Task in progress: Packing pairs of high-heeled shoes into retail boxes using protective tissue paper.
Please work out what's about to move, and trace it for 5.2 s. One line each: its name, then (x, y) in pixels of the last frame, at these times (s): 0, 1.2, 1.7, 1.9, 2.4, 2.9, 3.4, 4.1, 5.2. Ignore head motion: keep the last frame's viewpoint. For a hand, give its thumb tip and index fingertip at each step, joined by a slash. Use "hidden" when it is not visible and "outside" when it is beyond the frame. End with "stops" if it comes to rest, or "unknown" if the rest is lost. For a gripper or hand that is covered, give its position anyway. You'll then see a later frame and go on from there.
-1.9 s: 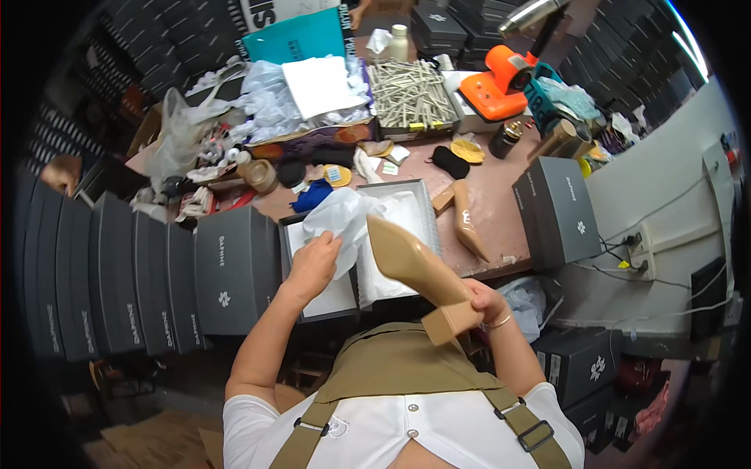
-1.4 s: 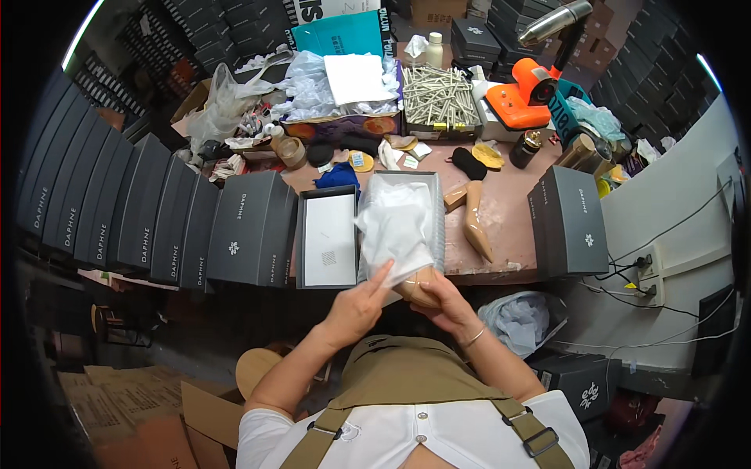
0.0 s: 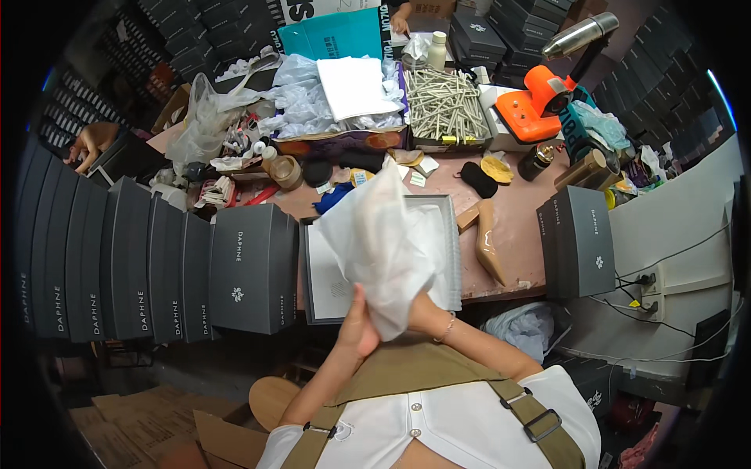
beige high-heeled shoe: (387, 252) (409, 257) (416, 265) (416, 265) (416, 265) hidden hidden hidden (416, 264)
beige high-heeled shoe: (485, 239) (485, 239) (498, 244) (489, 248) (502, 250) (423, 256) (414, 264) (448, 231) (485, 239)
white tissue shoe bag: (381, 246) (405, 253) (414, 266) (414, 266) (414, 266) (414, 266) (414, 266) (414, 266) (403, 263)
white tissue shoe bag: (354, 88) (356, 158) (362, 211) (373, 216) (373, 223) (359, 235) (353, 232) (440, 226) (485, 237)
left hand: (357, 285)/(372, 277) (338, 182)/(332, 194) (356, 235)/(363, 214) (371, 236)/(380, 213) (372, 240)/(371, 212) (344, 283)/(337, 253) (367, 262)/(363, 252) (461, 282)/(474, 267) (393, 307)/(390, 307)
right hand: (380, 297)/(375, 279) (410, 269)/(425, 243) (499, 250)/(501, 233) (502, 254)/(497, 239) (500, 273)/(503, 263) (454, 257)/(432, 256) (461, 250)/(427, 256) (476, 255)/(467, 241) (416, 278)/(420, 265)

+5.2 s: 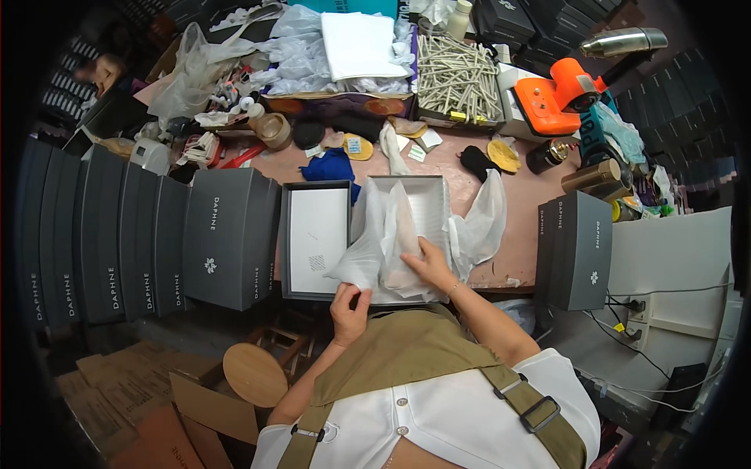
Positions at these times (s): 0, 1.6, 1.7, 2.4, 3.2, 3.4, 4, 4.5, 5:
beige high-heeled shoe: (479, 229) (414, 273) (405, 275) (406, 223) hidden hidden hidden hidden hidden
white tissue shoe bag: (479, 226) (413, 270) (403, 275) (405, 229) hidden hidden hidden hidden hidden
gray shoebox base: (406, 239) (406, 239) (406, 239) (406, 239) (406, 239) (406, 239) (397, 241) (420, 239) (590, 253)
gray Daphne shoebox lid: (318, 240) (318, 240) (318, 240) (318, 240) (312, 241) (315, 240) (409, 242) (423, 233) (613, 253)
white ribbed liner sheet: (426, 215) (426, 215) (426, 215) (433, 248) (409, 229) (390, 241) hidden hidden hidden
left hand: (371, 292)/(367, 292) (365, 282)/(366, 230) (355, 279)/(360, 227) (427, 245)/(400, 211) (346, 287)/(338, 274) (350, 283)/(341, 268) (375, 275)/(364, 257) (394, 270)/(391, 253) (375, 261)/(369, 233)
right hand: (400, 260)/(405, 246) (459, 295)/(444, 277) (467, 286)/(448, 266) (434, 262)/(429, 265) (395, 271)/(410, 217) (380, 276)/(366, 223) (437, 240)/(440, 241) (451, 253)/(461, 226) (622, 234)/(626, 224)

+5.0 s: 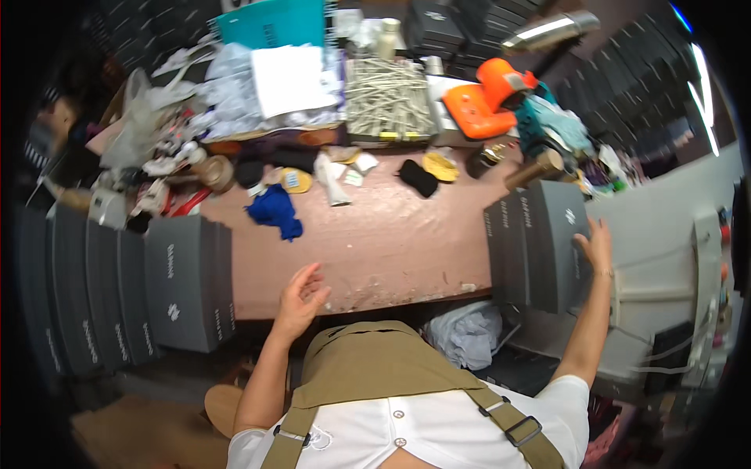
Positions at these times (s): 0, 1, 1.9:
gray Daphne shoebox lid: (174, 283) (378, 264) (268, 275)
gray shoebox base: (211, 284) (376, 269) (370, 262)
left hand: (325, 288)/(316, 262) (345, 289)/(346, 290) (364, 336)/(366, 325)
right hand: (573, 224)/(577, 214) (403, 271)/(407, 279) (388, 290)/(385, 280)

